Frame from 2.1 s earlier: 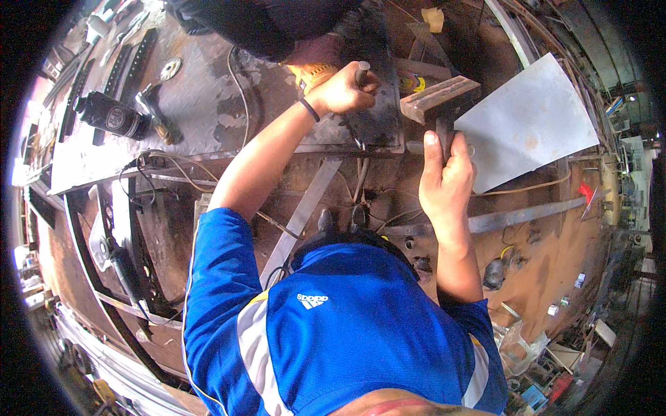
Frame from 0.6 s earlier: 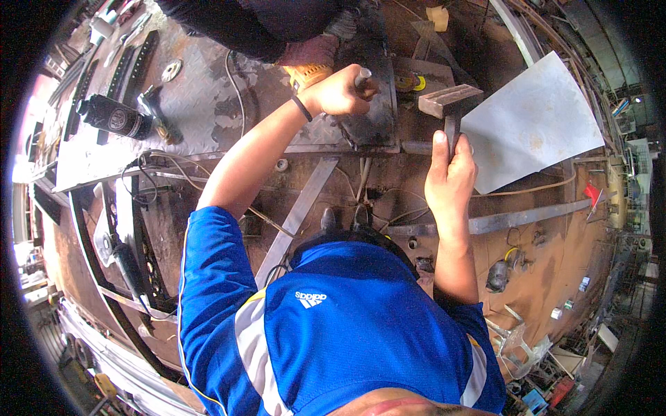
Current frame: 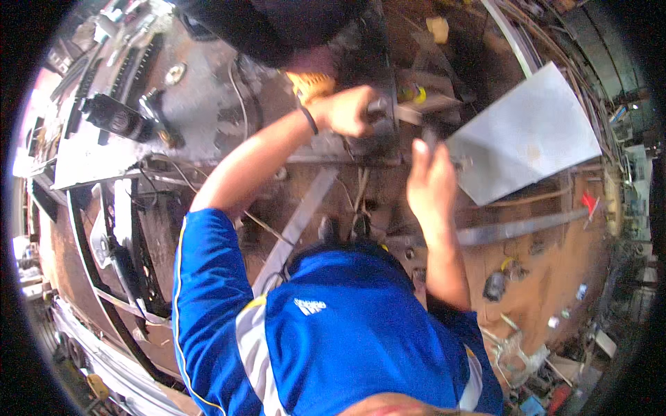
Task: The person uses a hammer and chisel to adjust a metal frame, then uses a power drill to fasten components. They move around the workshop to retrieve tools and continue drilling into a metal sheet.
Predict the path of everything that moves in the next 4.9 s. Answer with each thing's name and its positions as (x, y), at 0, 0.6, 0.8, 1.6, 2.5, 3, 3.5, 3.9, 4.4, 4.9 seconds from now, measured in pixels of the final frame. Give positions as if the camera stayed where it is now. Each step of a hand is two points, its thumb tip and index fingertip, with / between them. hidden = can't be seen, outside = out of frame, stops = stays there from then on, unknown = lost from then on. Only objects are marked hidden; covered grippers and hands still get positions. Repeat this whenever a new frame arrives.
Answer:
steel hammer: (428, 114) (383, 121) (264, 145) (187, 162) hidden hidden hidden hidden hidden hidden
steel chisel punch: (375, 108) (280, 93) (214, 100) (171, 96) (171, 96) hidden hidden hidden hidden hidden
left hand: (365, 127)/(369, 112) (277, 113)/(271, 103) (208, 110)/(203, 95) (212, 194)/(209, 175) (267, 215)/(253, 202) (246, 321)/(233, 321) (247, 270)/(233, 261) (251, 241)/(239, 234) (252, 239)/(248, 236) (246, 265)/(238, 262)
right hand: (420, 134)/(426, 139) (391, 153)/(399, 149) (288, 156)/(301, 147) (184, 171)/(184, 144) (477, 158)/(481, 142) (429, 122)/(431, 104) (505, 159)/(513, 151) (484, 203)/(487, 200) (483, 207)/(485, 215) (453, 189)/(459, 190)

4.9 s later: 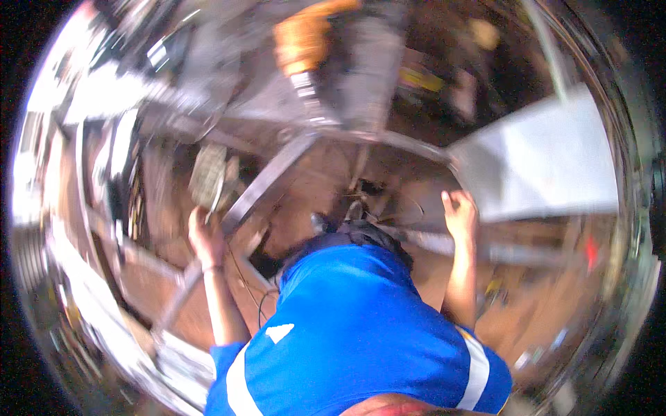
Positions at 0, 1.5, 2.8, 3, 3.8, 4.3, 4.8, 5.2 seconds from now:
left hand: (214, 213)/(208, 207) (339, 317)/(344, 315) outside outside (91, 388)/(82, 382) unknown
right hand: (444, 198)/(451, 202) (182, 274)/(172, 268) (114, 312)/(108, 302) (115, 305)/(110, 292) (138, 316)/(142, 311) (138, 326)/(140, 320) (97, 285)/(93, 278) (110, 261)/(113, 254)

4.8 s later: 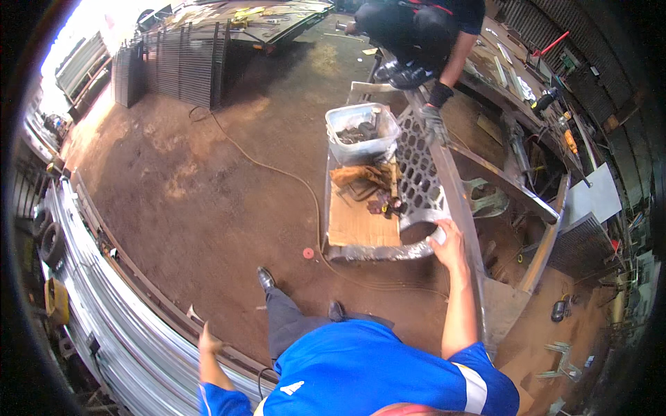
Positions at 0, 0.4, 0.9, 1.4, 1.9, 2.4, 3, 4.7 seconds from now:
left hand: (224, 334)/(210, 320) (218, 312)/(212, 308) (129, 57)/(120, 34) (166, 10)/outside outside outside (231, 70)/(230, 72) outside
right hand: (429, 238)/(436, 221) (351, 239)/(361, 229) (330, 229)/(342, 223) (299, 147)/(313, 146) (290, 98)/(304, 95) (277, 94)/(290, 95) (290, 63)/(297, 62) outside

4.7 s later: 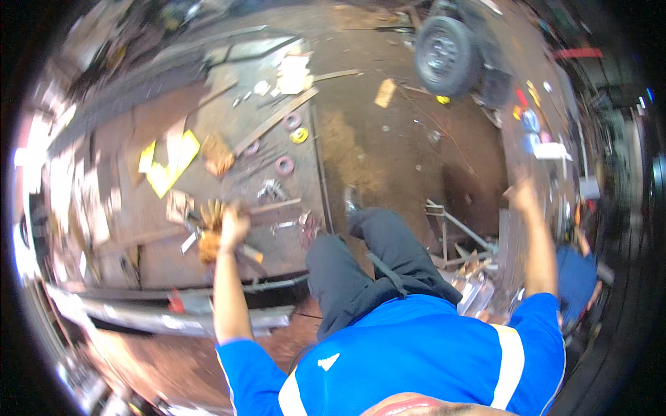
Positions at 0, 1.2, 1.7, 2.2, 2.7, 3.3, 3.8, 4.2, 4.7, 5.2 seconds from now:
left hand: (243, 211)/(246, 203) (191, 157)/(196, 153) (286, 215)/(301, 209) (314, 225)/(330, 221) (437, 77)/(431, 70) (586, 144)/(587, 139) (608, 181)/(600, 171) (609, 95)/(605, 91) (629, 178)/(628, 180) (621, 161)/(619, 161)
right hand: (520, 198)/(523, 180) (394, 299)/(415, 295) (349, 309)/(341, 315) (355, 315)/(356, 314) (515, 241)/(522, 243) (588, 272)/(591, 272) (581, 263)/(579, 264) (599, 246)/(596, 250) (592, 231)/(588, 235) (607, 202)/(607, 202)

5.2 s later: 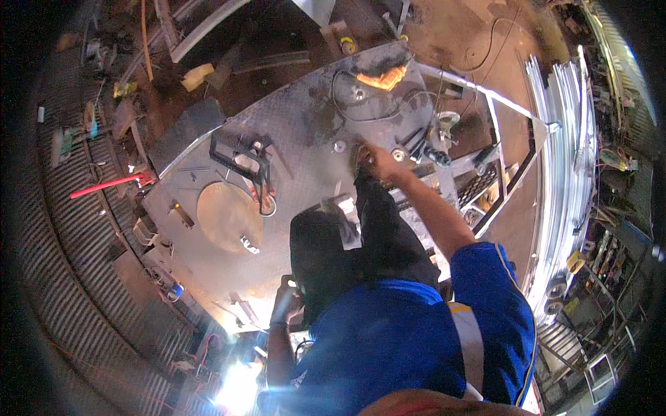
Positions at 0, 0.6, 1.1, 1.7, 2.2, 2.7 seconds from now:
left hand: (300, 297)/(297, 287) (274, 297)/(275, 288) (317, 145)/(319, 140) (318, 120)/(318, 116) (294, 97)/(294, 93) (304, 94)/(303, 92)
right hand: (363, 165)/(356, 141) (329, 218)/(342, 198) (378, 97)/(387, 98) (390, 69)/(395, 76) (377, 34)/(377, 31) (366, 38)/(366, 32)

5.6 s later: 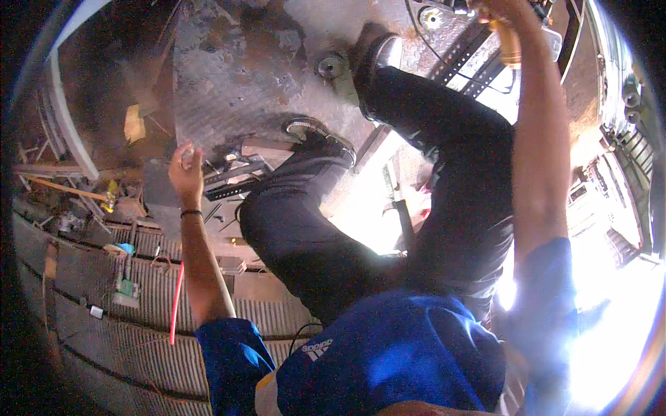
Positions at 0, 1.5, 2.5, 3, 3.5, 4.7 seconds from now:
yellow corded power drill: (507, 36) (379, 5) outside outside outside hidden
left hand: (204, 155)/(195, 150) (345, 86)/(330, 58) (385, 264)/(385, 250) (383, 325)/(411, 289) (383, 196)/(400, 149) outside
right hand: (485, 2)/outside (384, 47)/(405, 12) (336, 23)/outside (332, 20)/outside outside outside

